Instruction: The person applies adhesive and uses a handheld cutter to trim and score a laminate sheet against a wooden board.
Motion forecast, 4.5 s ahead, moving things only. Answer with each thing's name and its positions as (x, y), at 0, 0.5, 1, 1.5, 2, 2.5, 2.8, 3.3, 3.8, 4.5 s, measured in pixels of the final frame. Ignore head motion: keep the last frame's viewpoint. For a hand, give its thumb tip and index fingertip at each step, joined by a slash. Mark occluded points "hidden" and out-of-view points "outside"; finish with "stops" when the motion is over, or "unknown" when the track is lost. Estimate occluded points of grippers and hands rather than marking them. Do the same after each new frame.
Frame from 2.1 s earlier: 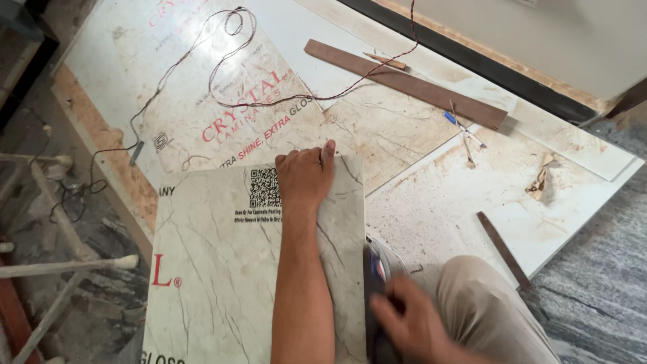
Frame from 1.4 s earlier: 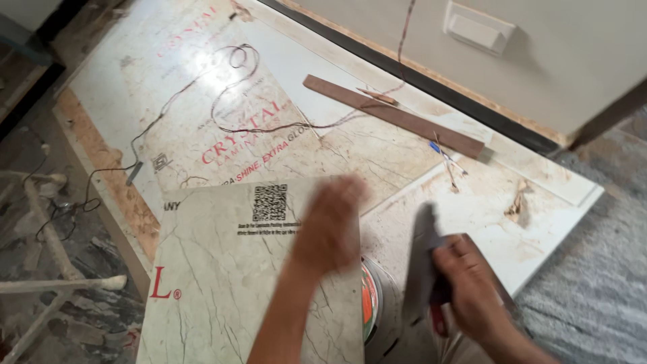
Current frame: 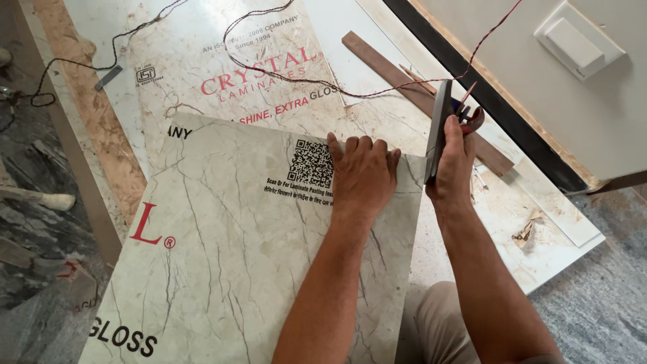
marble-patterned laminated board: (253, 293) (252, 286) (252, 283) (252, 284) (253, 282) (253, 281) (250, 281) (245, 282) (251, 300) (255, 299)
metal hand plane with red and blue parts: (445, 126) (444, 127) (447, 124) (444, 129) (446, 130) (445, 139) (439, 138) (428, 196) (418, 294) (423, 137)
left hand: (396, 148)/(381, 154) (397, 145)/(382, 151) (398, 142)/(384, 150) (395, 143)/(382, 150) (396, 142)/(382, 150) (396, 144)/(382, 153) (392, 143)/(380, 151) (390, 142)/(377, 151) (395, 140)/(379, 149) (380, 128)/(369, 139)
right hand: (456, 117)/(445, 122) (453, 114)/(443, 119) (455, 115)/(445, 112) (450, 119)/(443, 114) (451, 118)/(443, 116) (451, 132)/(443, 126) (447, 126)/(440, 122) (433, 189)/(428, 175) (423, 299)/(416, 283) (425, 132)/(415, 137)

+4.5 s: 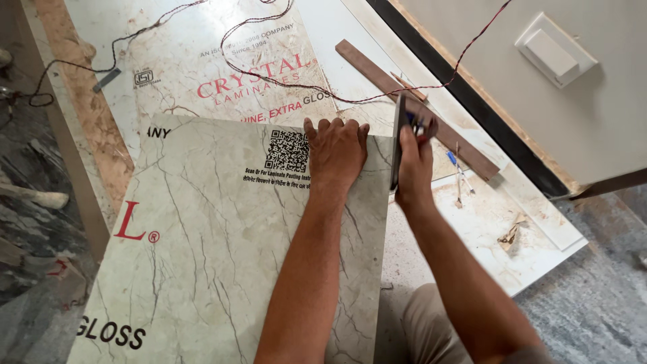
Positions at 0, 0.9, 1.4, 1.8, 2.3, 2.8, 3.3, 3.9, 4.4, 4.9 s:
marble-patterned laminated board: (241, 281) (235, 281) (251, 304) (263, 304) (274, 295) (275, 302) (257, 295) (233, 296) (238, 290) (233, 295)
metal hand plane with red and blue parts: (404, 136) (398, 239) (431, 312) (435, 333) (427, 344) (391, 309) (406, 139) (385, 242) (398, 321) (395, 307)
left hand: (365, 124)/(355, 136) (366, 125)/(354, 136) (394, 206)/(371, 179) (382, 277)/(368, 250) outside/(356, 347) (352, 221)/(343, 227) (348, 210)/(337, 218) (335, 198)/(322, 202) (336, 182)/(321, 184) (329, 186)/(316, 186)
right hand: (406, 131)/(398, 137) (400, 239)/(422, 220) (432, 314)/(427, 308) (436, 332)/(431, 327) (428, 344)/(425, 333) (389, 314)/(387, 294) (408, 133)/(402, 138) (383, 244)/(383, 225) (396, 319)/(391, 300) (401, 309)/(390, 287)

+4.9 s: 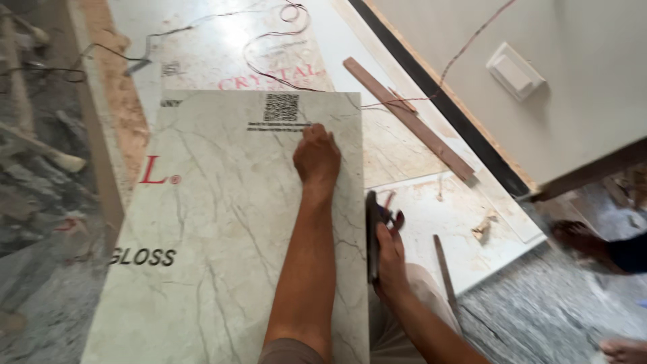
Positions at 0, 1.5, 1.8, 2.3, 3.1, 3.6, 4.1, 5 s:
marble-patterned laminated board: (248, 217) (268, 223) (266, 225) (270, 227) (272, 224) (283, 234) (291, 248) (280, 237)
metal hand plane with red and blue parts: (378, 230) (378, 94) (397, 236) (394, 184) (416, 325) (471, 349) (463, 353) (458, 337)
left hand: (331, 135)/(321, 136) (323, 172)/(287, 142) (324, 167)/(287, 138) (330, 169)/(295, 139) (331, 164)/(298, 137) outside/(393, 326) outside outside
right hand: (382, 228)/(375, 216) (379, 86)/(370, 96) (394, 227)/(392, 213) (395, 179)/(387, 179) (418, 330)/(409, 318) (477, 348)/(464, 340) (463, 354)/(457, 349) (458, 337)/(452, 335)

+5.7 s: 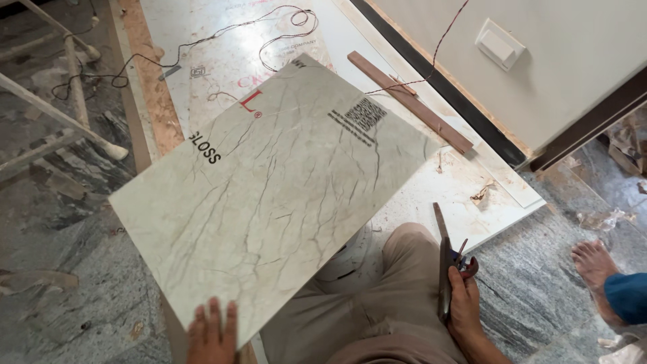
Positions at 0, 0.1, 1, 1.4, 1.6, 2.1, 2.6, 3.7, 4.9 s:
marble-patterned laminated board: (273, 187) (277, 195) (284, 199) (293, 195) (293, 195) (293, 195) (259, 195) (260, 203) (254, 202)
metal hand plane with red and blue parts: (452, 275) (453, 272) (481, 297) (509, 315) (512, 348) (490, 329) (449, 285) (424, 235) (419, 237)
left hand: (228, 334)/(230, 301) (202, 327)/(203, 299) (254, 304)/(225, 252) (478, 350)/(481, 265) (493, 327)/(513, 267) (497, 257)/(525, 245) (303, 99)/(282, 108) (304, 104)/(283, 115) (302, 106)/(279, 117)
right hand: (454, 268)/(446, 268) (458, 267)/(449, 263) (481, 306)/(476, 296) (515, 326)/(490, 298) (516, 339)/(497, 310) (486, 338)/(486, 303) (450, 287)/(446, 292) (427, 231)/(433, 245) (420, 237)/(430, 251)

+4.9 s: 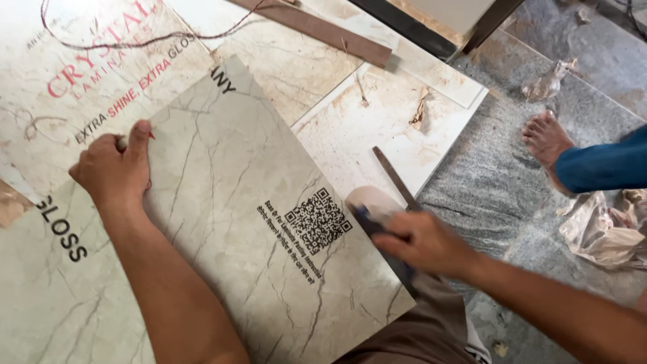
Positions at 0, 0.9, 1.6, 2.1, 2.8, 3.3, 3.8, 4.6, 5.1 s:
marble-patterned laminated board: (177, 275) (183, 269) (193, 253) (170, 264) (174, 263) (173, 257) (173, 261) (173, 262) (176, 267)
metal hand plane with red and blue parts: (384, 243) (448, 248) (448, 291) (440, 307) (432, 300) (385, 222) (434, 302) (438, 305) (332, 186)
left hand: (149, 125)/(129, 152) (303, 224)/(299, 196) (412, 301)/(414, 285) (188, 128)/(146, 139) (192, 127)/(149, 137) (193, 127)/(150, 135) (190, 126)/(145, 135) stops
right hand: (386, 246)/(401, 252) (450, 238)/(446, 252) (451, 292)/(439, 290) (439, 313)/(424, 301) (432, 307)/(424, 299) (389, 224)/(386, 224) (434, 310)/(421, 297) (436, 320)/(422, 305) (340, 197)/(347, 199)

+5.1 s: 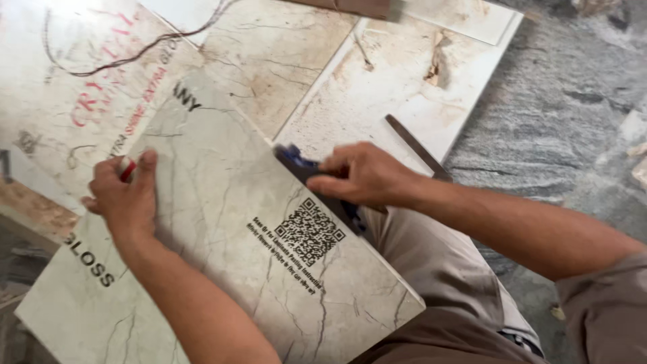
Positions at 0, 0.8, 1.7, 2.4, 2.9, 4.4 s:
marble-patterned laminated board: (197, 275) (212, 273) (217, 279) (221, 288) (223, 296) (199, 287)
metal hand plane with red and blue parts: (319, 187) (307, 167) (341, 150) (445, 255) (445, 252) (406, 268)
left hand: (162, 152)/(129, 161) (168, 152)/(137, 160) (181, 162)/(145, 157) (454, 363)/(413, 319) (442, 351)/(399, 296) (172, 85)/(182, 130)
right hand: (328, 200)/(341, 197) (310, 173)/(325, 173) (339, 148)/(342, 151) (447, 243)/(442, 250) (447, 240)/(440, 243) (407, 279)/(409, 269)

